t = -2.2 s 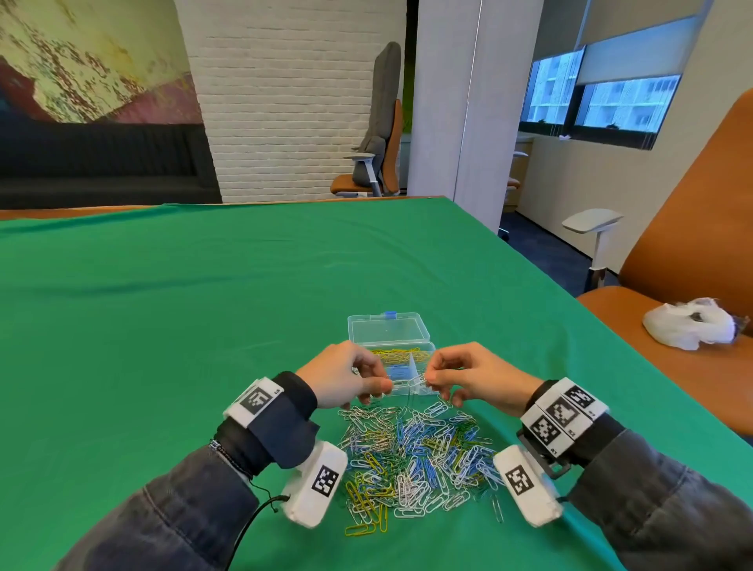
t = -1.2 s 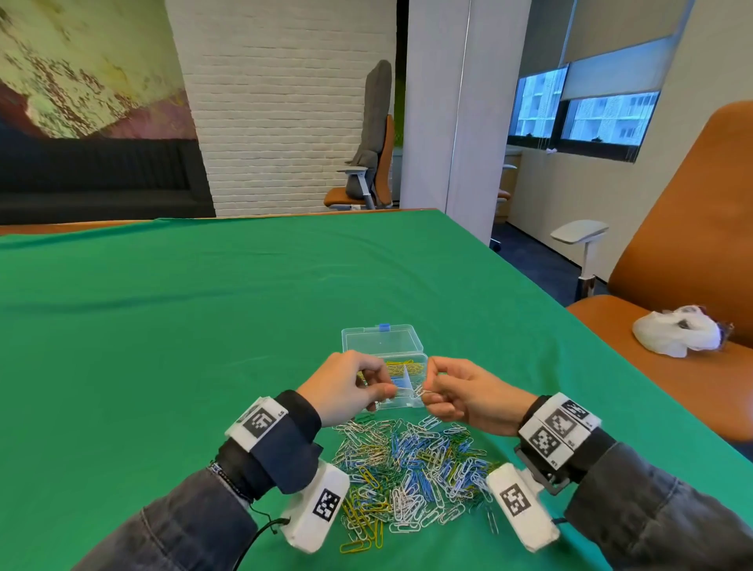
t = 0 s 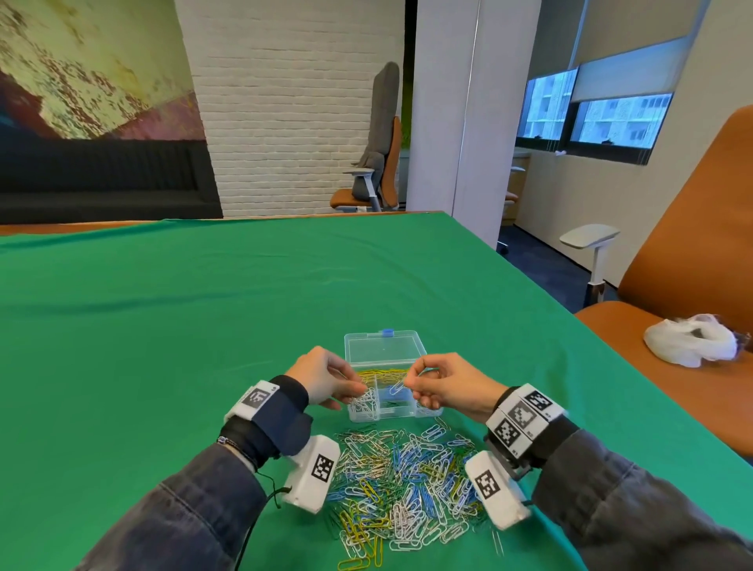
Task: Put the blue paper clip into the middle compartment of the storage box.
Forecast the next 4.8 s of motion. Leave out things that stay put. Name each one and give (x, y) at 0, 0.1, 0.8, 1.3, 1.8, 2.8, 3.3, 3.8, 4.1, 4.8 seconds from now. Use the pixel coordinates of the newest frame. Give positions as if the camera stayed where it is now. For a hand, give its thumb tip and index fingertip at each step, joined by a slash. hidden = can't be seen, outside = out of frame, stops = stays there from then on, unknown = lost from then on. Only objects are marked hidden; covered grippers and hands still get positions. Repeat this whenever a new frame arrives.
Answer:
white paper clip: (398, 387) (392, 386) (456, 385) (428, 384) (411, 382) (407, 381) (416, 379) (404, 414) (412, 401) (441, 390)
left hand: (364, 390)/(359, 388) (363, 388)/(360, 387) (431, 372)/(425, 369) (428, 390)/(425, 400) (400, 379)/(407, 391) (420, 387)/(423, 387) (405, 384)/(403, 392) (379, 365)/(375, 379) (367, 370)/(355, 377) (398, 377)/(387, 380)
right hand: (403, 384)/(407, 385) (399, 381)/(403, 383) (463, 381)/(467, 385) (431, 384)/(432, 385) (421, 396)/(418, 387) (412, 370)/(419, 379) (420, 371)/(428, 384) (407, 406)/(416, 415) (420, 393)/(423, 406) (448, 387)/(450, 399)

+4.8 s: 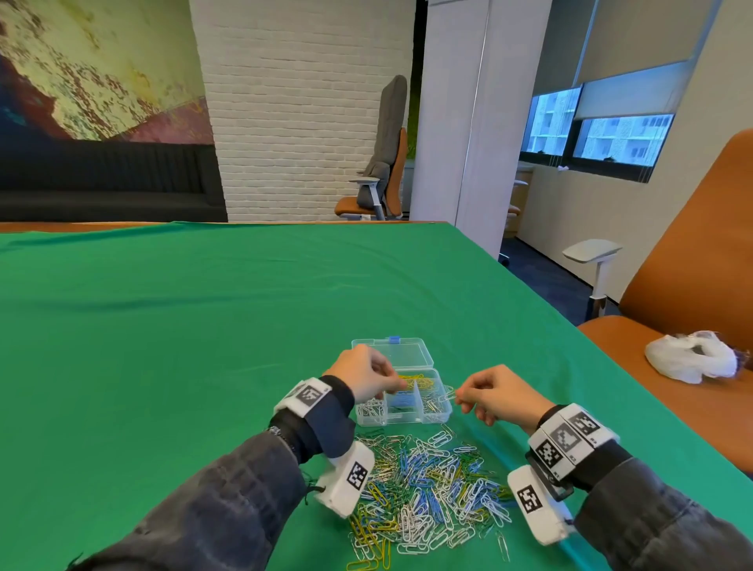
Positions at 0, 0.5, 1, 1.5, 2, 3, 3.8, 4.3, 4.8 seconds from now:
left hand: (408, 382)/(397, 385) (438, 382)/(429, 394) (385, 387)/(364, 396) (364, 454)/(360, 436) (391, 478)/(375, 451) (407, 450)/(406, 438) (423, 447)/(415, 440) (414, 430)/(413, 428) (416, 402)/(412, 403)
right hand: (456, 394)/(458, 406) (447, 387)/(450, 400) (448, 395)/(449, 406) (474, 409)/(477, 414) (462, 405)/(462, 410) (461, 411)/(461, 418) (460, 411)/(461, 417) (458, 412)/(459, 418) (434, 403)/(439, 420)

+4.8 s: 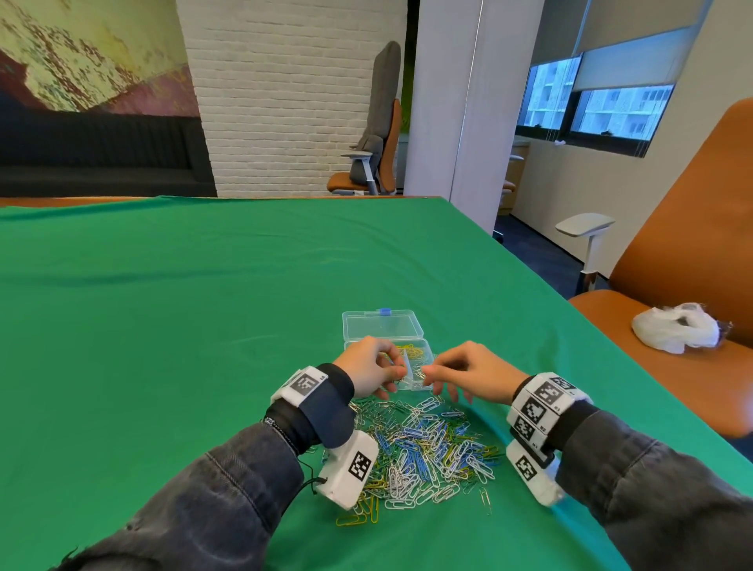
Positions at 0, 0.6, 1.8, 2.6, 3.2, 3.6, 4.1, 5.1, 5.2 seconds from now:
blue paper clip: hidden hidden hidden (401, 406) (417, 387) (421, 375) (423, 371) (438, 354) (438, 354)
silver paper clip: hidden hidden hidden hidden (412, 402) (406, 407) (389, 385) hidden hidden
left hand: (404, 369)/(401, 370) (383, 345)/(379, 347) (388, 428)/(383, 407) (401, 413)/(393, 402) (422, 401)/(409, 393) (416, 399)/(404, 393) (391, 378)/(392, 376) (410, 346)/(411, 350) (415, 341)/(413, 350)
right hand: (422, 370)/(427, 385) (429, 360)/(431, 370) (441, 374)/(443, 383) (441, 373)/(441, 382) (419, 385)/(426, 389) (424, 371)/(429, 380) (428, 367)/(432, 375) (446, 345)/(448, 355) (444, 345)/(448, 356)

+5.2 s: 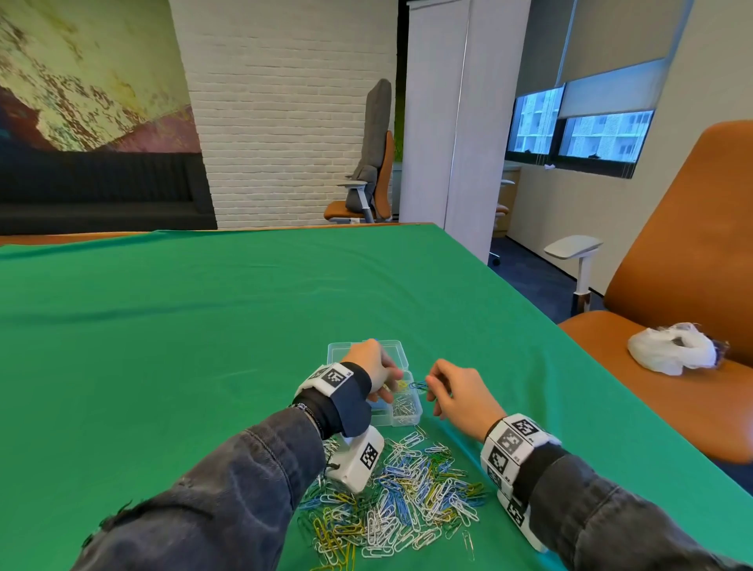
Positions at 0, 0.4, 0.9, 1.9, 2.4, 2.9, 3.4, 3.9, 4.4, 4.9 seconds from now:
blue paper clip: (420, 386) (416, 389) (406, 395) hidden hidden hidden hidden hidden hidden hidden
left hand: (397, 373)/(396, 382) (418, 392)/(412, 386) (401, 389)/(401, 394) (364, 392)/(362, 385) (371, 383)/(366, 372) (369, 402)/(368, 401) (370, 403)/(374, 405) (378, 402)/(373, 397) (382, 406)/(378, 397) (386, 388)/(389, 376)
right hand: (427, 377)/(430, 388) (417, 381)/(420, 393) (409, 398)/(414, 405) stops

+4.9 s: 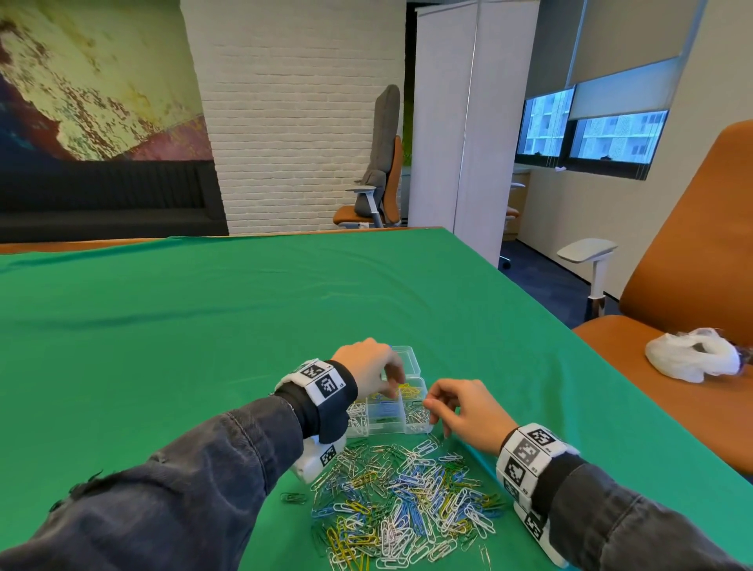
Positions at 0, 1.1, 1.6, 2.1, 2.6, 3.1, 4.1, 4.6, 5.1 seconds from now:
left hand: (399, 395)/(402, 383) (347, 460)/(344, 442) (346, 469)/(330, 441) (348, 470)/(347, 450) (368, 479)/(370, 467) (381, 454)/(376, 448) (397, 425)/(396, 425) (408, 425)/(402, 421) (384, 416)/(381, 409)
right hand: (424, 401)/(428, 412) (429, 405)/(426, 409) (431, 406)/(426, 410) (434, 408)/(428, 413) (433, 409)/(428, 414) (419, 417)/(422, 421) (427, 400)/(414, 391) (412, 427)/(415, 427) (420, 407)/(425, 415)

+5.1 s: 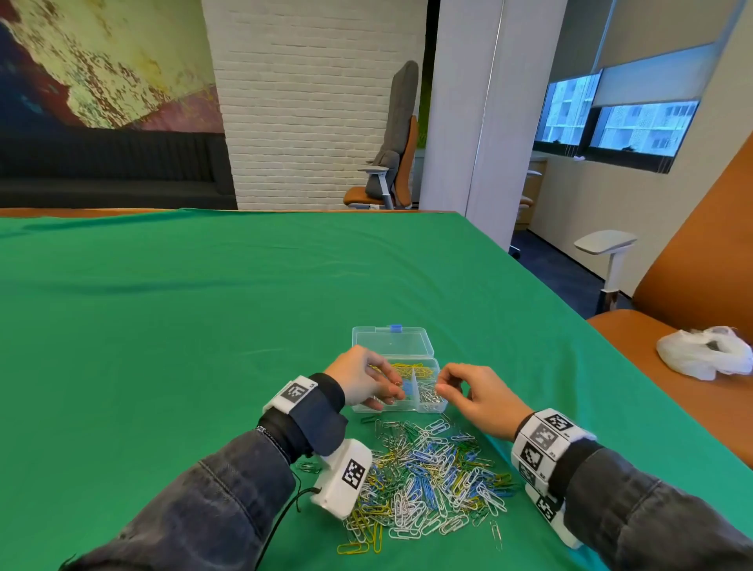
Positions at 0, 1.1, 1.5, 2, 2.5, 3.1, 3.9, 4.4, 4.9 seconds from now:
silver paper clip: hidden hidden hidden hidden hidden (420, 447) (426, 394) hidden hidden
left hand: (398, 393)/(396, 386) (375, 366)/(371, 366) (373, 388)/(371, 385) (411, 468)/(404, 442) (433, 501)/(429, 474) (423, 438)/(417, 433) (423, 390)/(415, 383) (418, 361)/(436, 366) (412, 473)/(425, 459)
right hand: (435, 387)/(439, 395) (439, 384)/(436, 385) (431, 407)/(435, 403) (445, 408)/(443, 403) (451, 404)/(446, 400) (443, 398)/(442, 400) (426, 398)/(430, 404) (453, 378)/(442, 375) (442, 389)/(434, 389)

